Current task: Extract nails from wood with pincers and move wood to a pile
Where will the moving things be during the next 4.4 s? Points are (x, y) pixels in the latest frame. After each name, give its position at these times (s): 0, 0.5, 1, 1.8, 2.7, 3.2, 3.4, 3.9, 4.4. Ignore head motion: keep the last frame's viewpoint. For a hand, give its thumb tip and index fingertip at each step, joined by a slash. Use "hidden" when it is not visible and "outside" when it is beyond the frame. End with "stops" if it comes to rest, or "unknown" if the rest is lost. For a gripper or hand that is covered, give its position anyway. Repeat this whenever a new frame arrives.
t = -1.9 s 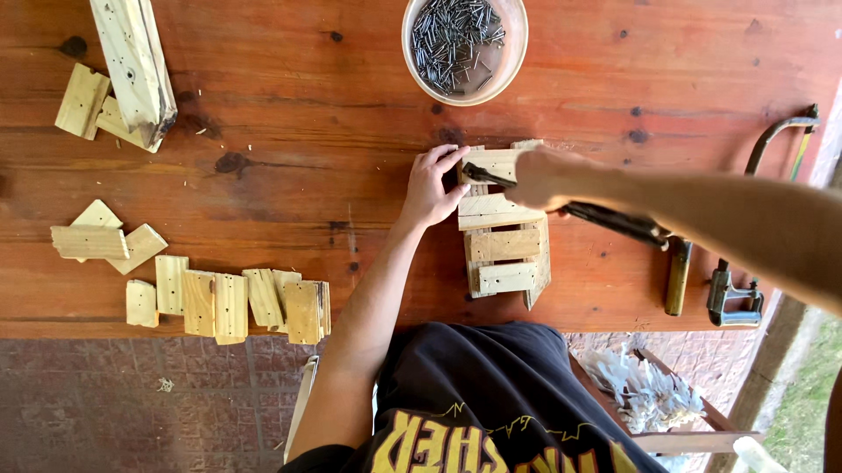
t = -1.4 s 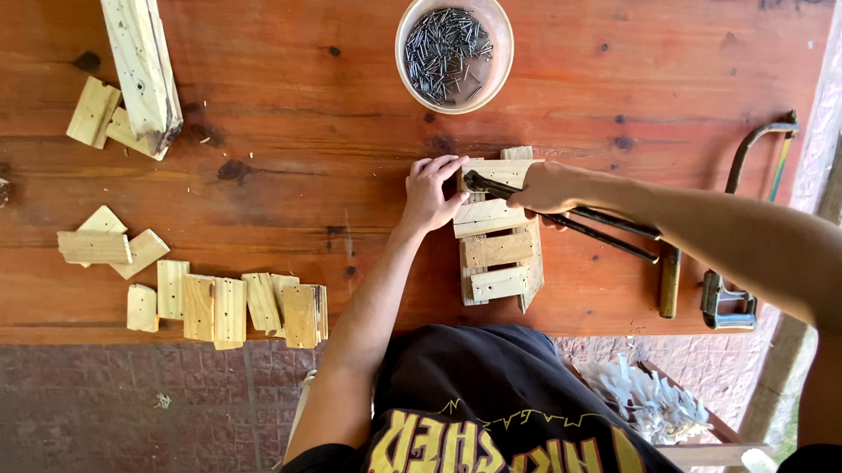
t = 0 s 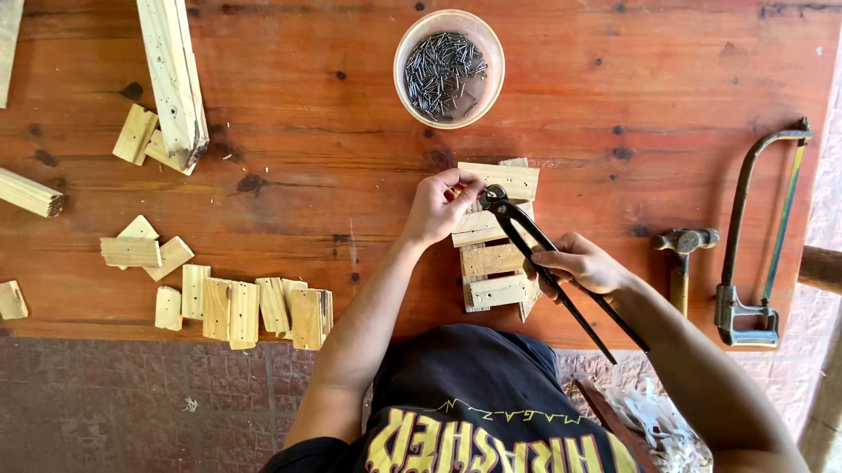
black metal pincers: (542, 267) (546, 292) (538, 280) (605, 288) (639, 253) stops
short pale wooden slat: (497, 292) (497, 292) (497, 292) (497, 292) (500, 289) (497, 289) (498, 285) (451, 298) (355, 311)
left hand: (481, 187)/(484, 186) (443, 108)/(448, 108) (536, 243)/(541, 247) (607, 242)/(613, 266) (487, 310)/(476, 283) (474, 310)/(469, 275) (471, 303)/(469, 280) (433, 323)/(422, 306) (347, 336)/(355, 329)
right hand: (532, 257)/(556, 281) (528, 277)/(526, 295) (523, 301)/(526, 291) (606, 336)/(589, 334) (584, 308)/(599, 292) (521, 310)/(520, 277) (516, 304)/(522, 269) (475, 305)/(461, 272) (372, 309)/(352, 286)

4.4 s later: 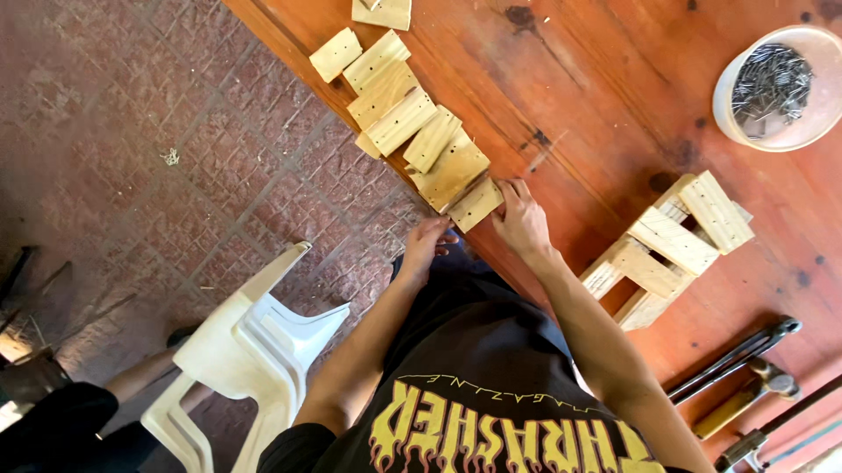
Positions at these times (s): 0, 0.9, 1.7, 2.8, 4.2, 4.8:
short pale wooden slat: (475, 205) (423, 129) stops
tan wooden slat: (647, 269) (647, 269) (647, 269) (492, 187) (408, 127) (408, 127)
left hand: (446, 219)/(449, 220) (390, 156)/(400, 158) (594, 246)/(588, 235) (455, 188)/(451, 184) (547, 209)/(541, 204) (606, 233)/(595, 220)
right hand: (492, 216)/(496, 183) (449, 143)/(444, 109) (630, 293)/(642, 286) (528, 188)/(535, 181) (577, 242)/(577, 236) (689, 289)/(693, 280)

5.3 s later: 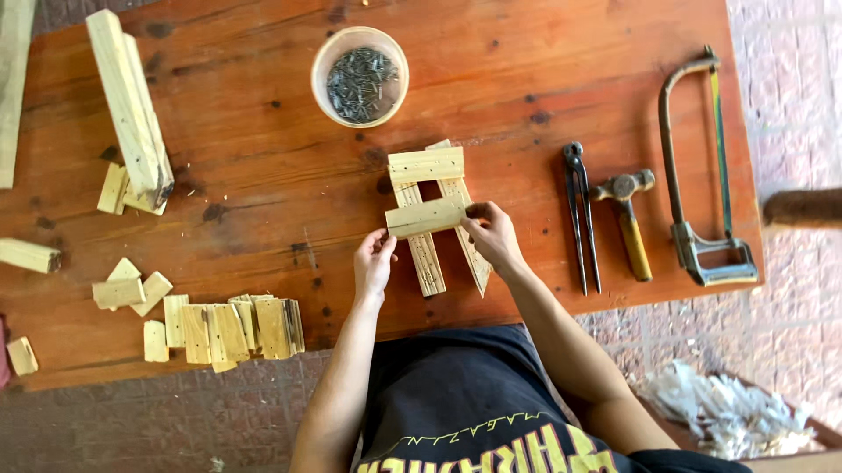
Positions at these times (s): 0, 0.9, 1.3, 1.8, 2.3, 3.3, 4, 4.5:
pale wooden slat with a lengthwise crack: (426, 217) (268, 303) (222, 336) (213, 335) stops
long pale wooden slat with nail holes: (426, 164) (426, 164) (426, 164) (426, 164) (426, 164) (423, 164) (339, 249) (250, 325)
left hand: (394, 236)/(387, 229) (270, 337)/(267, 334) (248, 365)/(246, 364) (248, 363)/(253, 361) (299, 308)/(301, 307) (403, 195)/(388, 178) (316, 279)/(316, 283) (251, 359)/(249, 357)
right hand: (462, 219)/(468, 210) (295, 282)/(299, 270) (225, 319)/(228, 297) (278, 320)/(288, 308) (348, 298)/(350, 281) (458, 173)/(460, 164) (380, 232)/(374, 220) (261, 294)/(259, 286)

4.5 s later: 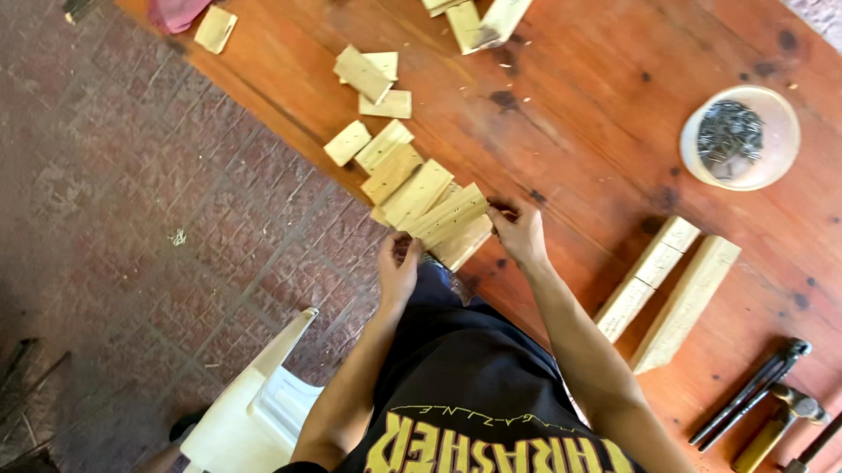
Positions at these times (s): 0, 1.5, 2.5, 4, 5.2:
long pale wooden slat with nail holes: (447, 217) (413, 194) stops
square-ended wooden beam: (645, 280) (645, 280) (638, 275) (630, 275) (610, 208)
wooden beam with a pointed end: (687, 304) (687, 304) (693, 299) (653, 275) (628, 209)
left hand: (417, 240)/(412, 235) (540, 260)/(538, 258) (650, 351)/(645, 316) (634, 329)/(625, 285) (626, 255)/(610, 212)
right hand: (491, 209)/(491, 199) (613, 300)/(616, 292) (680, 312)/(690, 311) (634, 271)/(662, 275) (597, 234)/(622, 216)

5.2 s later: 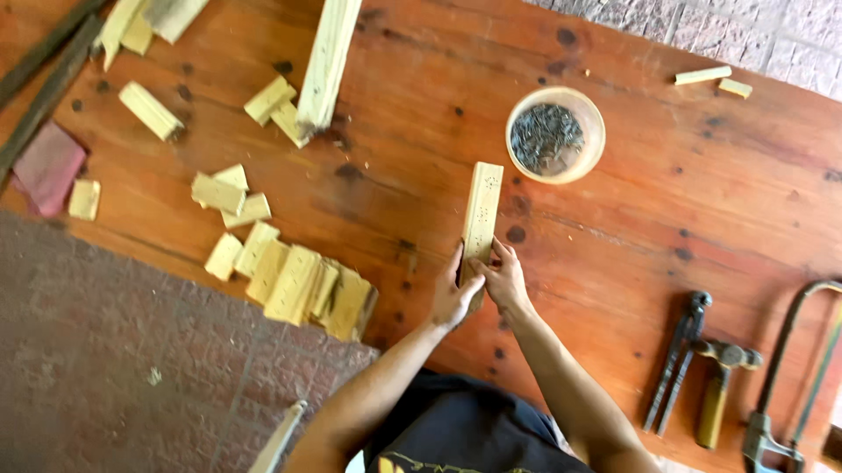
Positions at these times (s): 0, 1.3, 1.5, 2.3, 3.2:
square-ended wooden beam: (468, 234) hidden hidden (430, 55) (430, 55)
wooden beam with a pointed end: (480, 230) (418, 44) stops
left hand: (486, 275)/(465, 239) (415, 58)/(406, 44) (400, 74)/(394, 61) (486, 277)/(485, 268) (493, 330)/(487, 299)
right hand: (466, 260)/(490, 234) (412, 74)/(436, 59) (420, 83)/(436, 78) (505, 293)/(497, 292) (555, 353)/(581, 334)

